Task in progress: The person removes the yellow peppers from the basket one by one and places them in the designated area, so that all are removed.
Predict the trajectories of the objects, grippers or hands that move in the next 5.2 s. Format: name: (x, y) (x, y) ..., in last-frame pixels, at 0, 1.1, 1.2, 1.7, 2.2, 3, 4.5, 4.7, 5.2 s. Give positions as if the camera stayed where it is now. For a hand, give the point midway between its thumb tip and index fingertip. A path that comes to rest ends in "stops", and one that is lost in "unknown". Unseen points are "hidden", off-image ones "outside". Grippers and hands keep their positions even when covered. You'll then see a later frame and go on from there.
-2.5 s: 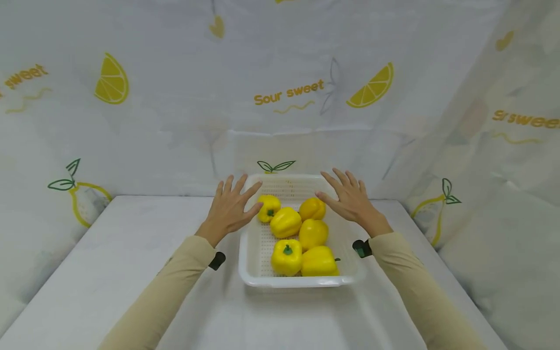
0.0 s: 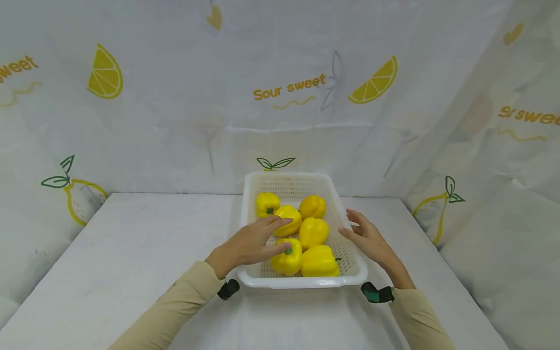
yellow bell pepper: (287, 258) (287, 258) (288, 257) (286, 249) (286, 241) (280, 225) (233, 197) (230, 197) (223, 198)
left hand: (298, 235) (298, 254) (298, 255) (295, 248) (295, 241) (287, 223) (241, 196) (236, 196) (230, 196)

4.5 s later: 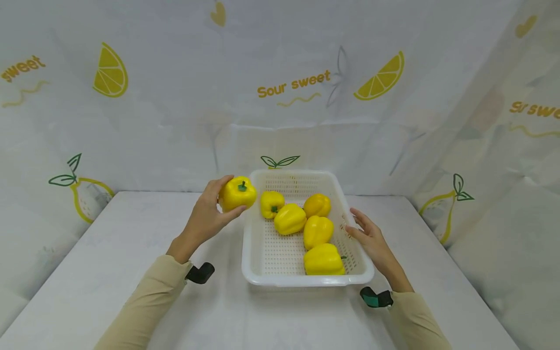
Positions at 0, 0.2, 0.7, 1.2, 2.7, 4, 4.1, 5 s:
yellow bell pepper: (237, 195) (234, 195) (227, 196) (224, 197) (218, 208) stops
left hand: (245, 194) (240, 194) (235, 195) (231, 196) (224, 208) (226, 205) (227, 205) (236, 202)

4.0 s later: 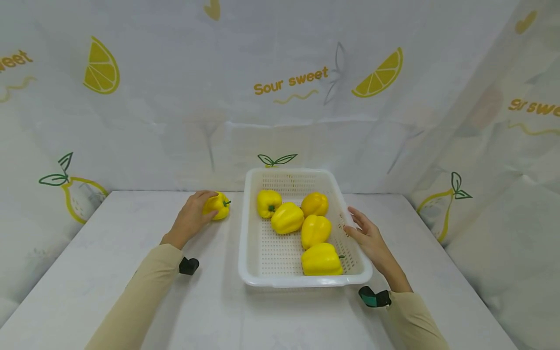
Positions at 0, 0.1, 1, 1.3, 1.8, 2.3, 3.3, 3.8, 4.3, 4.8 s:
left hand: (222, 205) (223, 204) (233, 202) (244, 202) (262, 207) (274, 215) (300, 235) (309, 239) (318, 244) (320, 249)

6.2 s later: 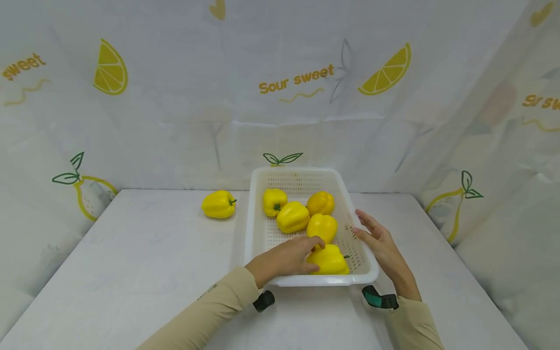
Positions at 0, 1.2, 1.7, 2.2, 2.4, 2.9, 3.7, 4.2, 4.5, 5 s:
yellow bell pepper: (327, 261) (321, 260) (319, 261) (315, 261) (313, 261) (310, 261) (306, 249) (298, 238) (290, 233) (279, 227)
left hand: (328, 261) (327, 258) (333, 259) (330, 259) (330, 260) (327, 263) (319, 247) (309, 238) (303, 233) (290, 225)

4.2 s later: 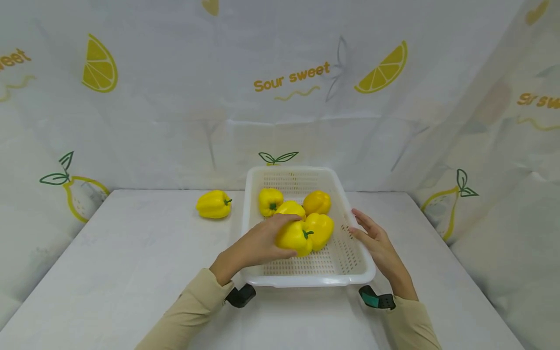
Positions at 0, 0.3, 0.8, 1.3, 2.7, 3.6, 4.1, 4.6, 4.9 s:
yellow bell pepper: (294, 238) (286, 234) (275, 228) (265, 219) (234, 207) (217, 213) (213, 220) (212, 224) (213, 225)
left hand: (306, 238) (299, 233) (286, 226) (276, 218) (243, 205) (224, 211) (221, 218) stops

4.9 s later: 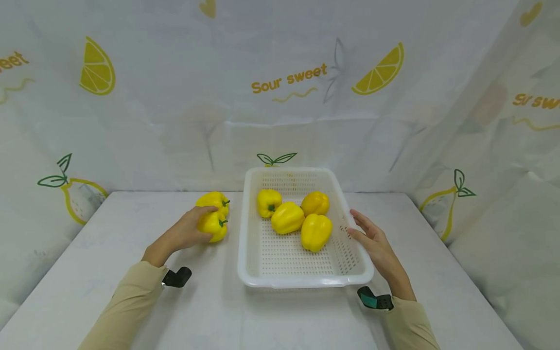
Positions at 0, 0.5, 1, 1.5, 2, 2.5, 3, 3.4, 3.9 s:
left hand: (219, 223) (219, 225) (220, 224) (220, 223) (221, 218) (229, 210) (241, 202) (253, 199) (268, 195)

